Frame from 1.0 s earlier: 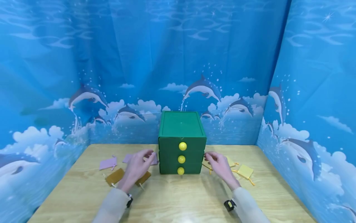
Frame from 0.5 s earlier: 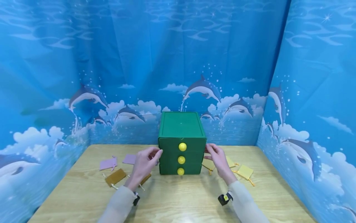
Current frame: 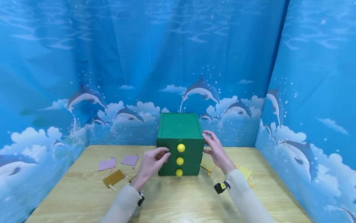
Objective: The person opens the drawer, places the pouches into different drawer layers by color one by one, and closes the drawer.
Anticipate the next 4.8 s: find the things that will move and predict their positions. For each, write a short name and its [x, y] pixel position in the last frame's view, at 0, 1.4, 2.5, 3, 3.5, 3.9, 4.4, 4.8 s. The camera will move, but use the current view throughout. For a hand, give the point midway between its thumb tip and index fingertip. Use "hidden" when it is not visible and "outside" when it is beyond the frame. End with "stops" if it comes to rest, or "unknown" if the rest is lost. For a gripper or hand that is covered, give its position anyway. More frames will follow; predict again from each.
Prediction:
green drawer with yellow knob: [181, 146] [181, 145] [182, 151] [182, 154] [182, 156] stops
left hand: [170, 153] [184, 148] [184, 154] [184, 159] [184, 164] [185, 166] [185, 167] [182, 166]

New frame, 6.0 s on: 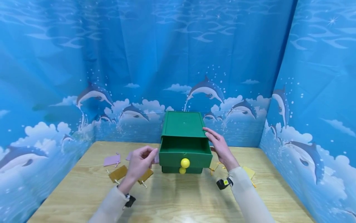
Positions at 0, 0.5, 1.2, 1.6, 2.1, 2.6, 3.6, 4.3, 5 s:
brown drawstring pouch: [146, 175] [146, 175] [146, 175] [146, 175] [145, 175] [145, 174] [146, 156] [144, 150] [144, 137]
left hand: [156, 153] [151, 158] [145, 169] [140, 173] [140, 177] [141, 178] [142, 157] [141, 150] [142, 139]

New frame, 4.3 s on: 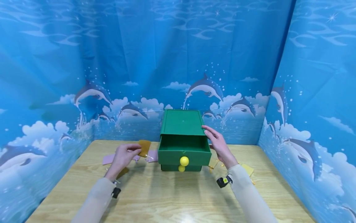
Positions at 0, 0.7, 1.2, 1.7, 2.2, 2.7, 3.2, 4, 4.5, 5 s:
brown drawstring pouch: [144, 148] [143, 135] [142, 132] [145, 128] [155, 128] [170, 131] [180, 139] [192, 143] [195, 144] [193, 147]
left hand: [140, 149] [141, 138] [139, 134] [144, 133] [152, 134] [167, 136] [177, 143] [190, 146] [192, 148] [191, 143]

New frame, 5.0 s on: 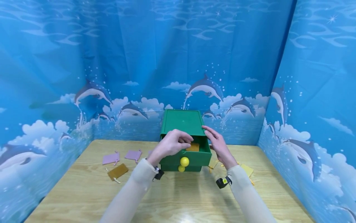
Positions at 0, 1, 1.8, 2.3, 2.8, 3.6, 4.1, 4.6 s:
left hand: [192, 143] [167, 137] [150, 144] [142, 150] [131, 157] [114, 172] [115, 175] [116, 176]

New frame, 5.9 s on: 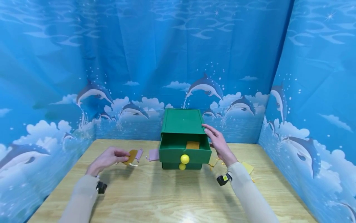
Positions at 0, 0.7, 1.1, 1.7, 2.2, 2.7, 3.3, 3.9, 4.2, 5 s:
brown drawstring pouch: [130, 157] [139, 146] [144, 140] [150, 131] [157, 130] [168, 129] [175, 139] [179, 145] stops
left hand: [129, 157] [138, 146] [143, 141] [148, 134] [155, 133] [165, 132] [173, 142] [172, 143] [172, 143] [175, 145]

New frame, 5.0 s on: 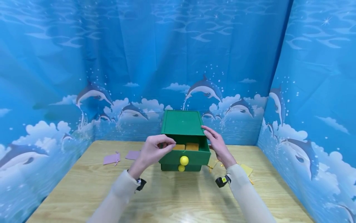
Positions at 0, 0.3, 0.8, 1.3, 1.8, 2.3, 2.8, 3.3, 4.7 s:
green drawer with yellow knob: [184, 154] [184, 154] [184, 154] [185, 152] [185, 151] [185, 149] [184, 146] [184, 142] [184, 141]
left hand: [175, 146] [177, 151] [179, 157] [188, 161] [187, 159] [186, 156] [186, 149] [185, 144] [185, 157]

